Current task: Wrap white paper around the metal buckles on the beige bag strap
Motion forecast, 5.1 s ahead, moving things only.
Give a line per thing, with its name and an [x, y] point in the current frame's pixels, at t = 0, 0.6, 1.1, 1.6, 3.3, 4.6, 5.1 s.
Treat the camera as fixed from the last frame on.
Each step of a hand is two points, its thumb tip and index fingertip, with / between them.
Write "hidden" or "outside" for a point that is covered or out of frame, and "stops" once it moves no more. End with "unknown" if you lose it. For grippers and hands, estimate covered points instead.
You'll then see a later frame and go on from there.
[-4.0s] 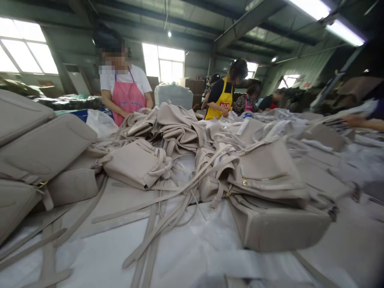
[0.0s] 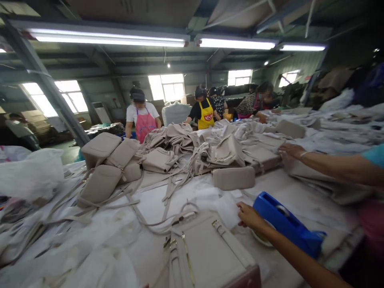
beige bag with buckled straps: [210, 254] [211, 256] [204, 248] [199, 245] [198, 255] [208, 234] [203, 252]
white wrapping paper: [228, 212] [233, 197] [181, 253] [166, 240] [160, 243] [163, 236] [167, 249]
right hand: [239, 213]/[234, 209] [240, 202]/[237, 197] [187, 268]/[171, 251] [174, 263]/[164, 246] [167, 234]/[165, 229] [174, 230]/[170, 221] [177, 233]/[171, 238]

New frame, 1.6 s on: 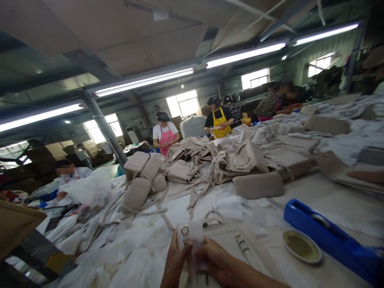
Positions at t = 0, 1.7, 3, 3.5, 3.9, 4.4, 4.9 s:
beige bag with buckled straps: [223, 252] [222, 260] [230, 240] [227, 257] [227, 255] [227, 258] [226, 260]
right hand: [199, 259]/[189, 244] [191, 233]/[190, 229] [196, 229]/[193, 222] [199, 232]/[195, 238] [197, 237]/[190, 241] [203, 234]/[201, 227] [201, 239]/[198, 234]

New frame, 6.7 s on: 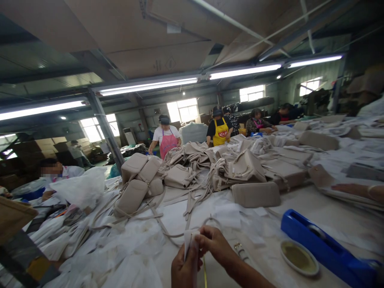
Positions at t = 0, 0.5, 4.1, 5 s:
beige bag with buckled straps: [226, 264] [226, 261] [238, 273] [221, 259]
white wrapping paper: [191, 244] [194, 248] [207, 246] [197, 246]
left hand: [196, 243]/[198, 243] [195, 245]/[191, 239] [211, 242]/[210, 251] [200, 242]/[203, 250]
right hand: [196, 238]/[199, 242] [198, 233]/[203, 241] [313, 265]/[311, 271] [205, 244]/[200, 246]

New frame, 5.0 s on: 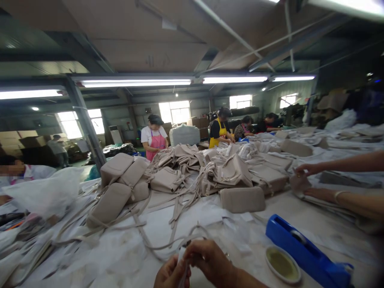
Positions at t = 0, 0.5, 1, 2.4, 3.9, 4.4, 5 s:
beige bag with buckled straps: [207, 276] [207, 276] [207, 276] [212, 268] outside outside outside
white wrapping paper: [182, 262] [175, 267] [167, 271] [176, 255] outside [175, 282] [163, 287]
right hand: [190, 259]/[185, 262] [185, 262]/[179, 247] [176, 253]/[170, 240] [171, 259]/[177, 255] outside/[165, 287] [177, 275]/[180, 281] outside

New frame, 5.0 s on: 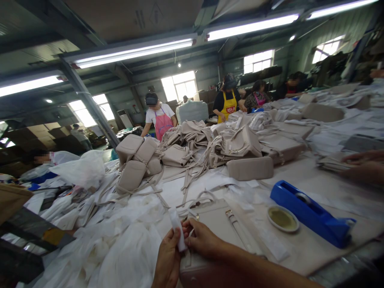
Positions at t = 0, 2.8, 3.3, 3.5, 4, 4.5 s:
beige bag with buckled straps: [217, 238] hidden hidden hidden [216, 248] [214, 244]
white wrapping paper: [177, 230] hidden hidden hidden [185, 227] [188, 227]
piece of clear tape: hidden hidden [353, 224] [372, 236] hidden hidden
right hand: [190, 243]/[184, 231] [331, 206]/[339, 212] [351, 222]/[364, 233] [366, 239]/[376, 247] [223, 240]/[218, 243] [195, 239]/[190, 241]

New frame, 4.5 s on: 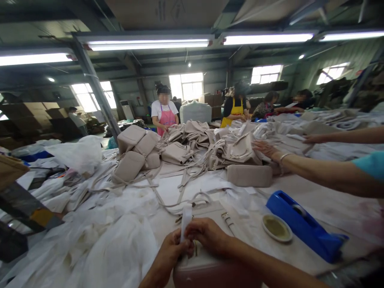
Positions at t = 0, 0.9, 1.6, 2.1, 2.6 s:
beige bag with buckled straps: [211, 244] [211, 243] [212, 252] [216, 237] [222, 230]
white wrapping paper: [186, 224] [179, 225] [178, 225] [187, 223] [197, 222]
left hand: [193, 241]/[194, 238] [180, 226]/[188, 232] [182, 226]/[184, 233] unknown
right hand: [191, 237]/[186, 238] [191, 230]/[178, 215] [197, 216]/[190, 210] [234, 246]/[235, 230] [240, 249]/[232, 233]

